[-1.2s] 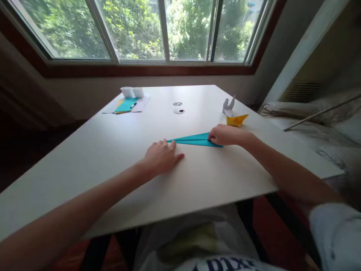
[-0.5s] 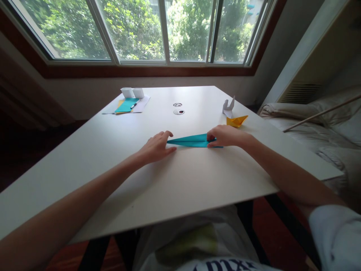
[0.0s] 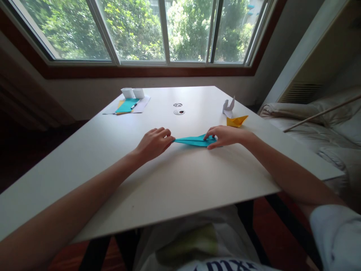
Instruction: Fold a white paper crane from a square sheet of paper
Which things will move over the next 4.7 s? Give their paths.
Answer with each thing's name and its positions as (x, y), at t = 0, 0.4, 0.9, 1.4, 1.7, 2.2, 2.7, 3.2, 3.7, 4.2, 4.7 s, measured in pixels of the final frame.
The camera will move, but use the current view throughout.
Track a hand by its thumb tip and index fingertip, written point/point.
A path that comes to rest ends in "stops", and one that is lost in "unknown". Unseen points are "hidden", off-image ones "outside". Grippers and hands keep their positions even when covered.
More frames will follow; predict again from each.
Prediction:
teal folded paper sheet: (195, 141) (194, 131) (190, 138) (186, 141) stops
left hand: (173, 141)/(173, 141) (168, 136)/(167, 137) (178, 151)/(172, 156) (179, 153)/(172, 155) (179, 152)/(172, 155) (179, 153)/(172, 155) (179, 153)/(171, 155) (179, 152)/(172, 157) (179, 150)/(171, 153) stops
right hand: (209, 149)/(205, 142) (214, 139)/(209, 133) (208, 130)/(206, 129) (205, 130)/(202, 127) (190, 158)/(182, 152) (191, 151)/(185, 138) (195, 143)/(192, 132) (190, 154)/(184, 148) (188, 160)/(182, 153) (175, 187)/(168, 174) (176, 203)/(160, 182)

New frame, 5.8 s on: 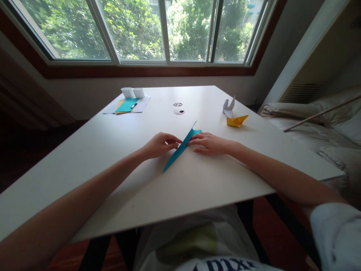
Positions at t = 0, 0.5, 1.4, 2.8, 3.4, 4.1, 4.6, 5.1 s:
teal folded paper sheet: (184, 144) (187, 141) (186, 143) (196, 140) (196, 141) (191, 140) stops
left hand: (179, 145)/(182, 143) (180, 151)/(185, 149) (170, 166)/(182, 149) (186, 166)/(195, 156) (187, 167)/(195, 157) (172, 143)/(173, 144) (170, 141)/(171, 142) (166, 142)/(166, 143)
right hand: (194, 151)/(186, 146) (196, 147)/(192, 148) (194, 149)/(187, 148) (195, 151)/(188, 139) (197, 136)/(194, 127) (206, 138)/(200, 134) (206, 136)/(200, 133) (206, 139)/(205, 139)

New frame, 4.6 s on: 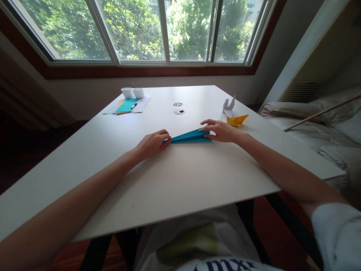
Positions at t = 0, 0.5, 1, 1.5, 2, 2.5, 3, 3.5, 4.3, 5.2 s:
teal folded paper sheet: (191, 137) (192, 140) (192, 139) (192, 140) (192, 140) (194, 140) (189, 147) (200, 145) (194, 122) (182, 119)
left hand: (170, 141)/(171, 142) (166, 142)/(166, 143) (154, 143)/(153, 146) (150, 145)/(148, 147) (160, 139)/(159, 141) (174, 145)/(175, 146) (180, 148)/(181, 150) (165, 153)/(164, 155) (165, 128)/(167, 134) (162, 124)/(161, 127)
right hand: (206, 136)/(200, 133) (206, 139)/(205, 139) (207, 138)/(207, 140) (207, 139)/(208, 140) (208, 138)/(209, 140) (207, 137)/(207, 139) (189, 145)/(189, 145) (215, 144)/(214, 141) (212, 124)/(210, 123) (206, 124)/(205, 123)

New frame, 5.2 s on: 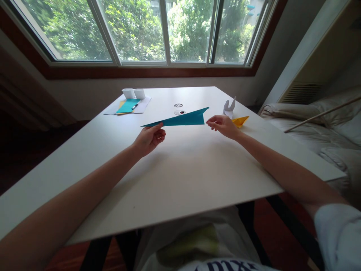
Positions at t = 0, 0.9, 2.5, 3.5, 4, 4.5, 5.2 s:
teal folded paper sheet: (183, 119) (199, 122) (248, 135) (247, 139) stops
left hand: (163, 124)/(162, 127) (170, 134)/(165, 131) (172, 132)/(170, 133) (172, 132)/(170, 134) (173, 132)/(171, 133) (169, 127)/(163, 127) unknown
right hand: (207, 124)/(206, 124) (212, 123)/(213, 120) (255, 134)/(251, 132) (256, 139)/(251, 137) (244, 120)/(240, 120) (184, 117)/(191, 108) (174, 137)/(182, 127)

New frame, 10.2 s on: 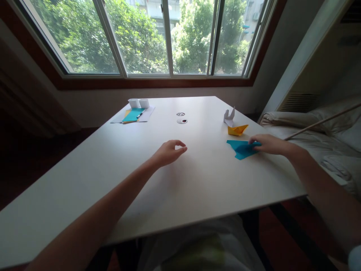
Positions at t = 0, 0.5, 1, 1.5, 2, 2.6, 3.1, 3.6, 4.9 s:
teal folded paper sheet: (244, 148) (202, 123) (196, 119) (197, 123) (195, 122) (187, 119) (186, 124) (178, 121) (197, 159)
left hand: (187, 148)/(186, 149) (198, 149)/(199, 152) (191, 146)/(187, 145) (189, 143)/(187, 143) (193, 150)/(189, 147) (187, 144)/(181, 141) (190, 145)/(186, 139) (175, 137)/(171, 135) (183, 154)/(187, 153)
right hand: (254, 148)/(248, 147) (202, 120)/(200, 121) (193, 143)/(191, 138) (194, 138)/(195, 138) (192, 140)/(194, 137) (197, 134)/(195, 136) (194, 140)/(194, 136) (192, 143)/(193, 140) (201, 155)/(198, 147)

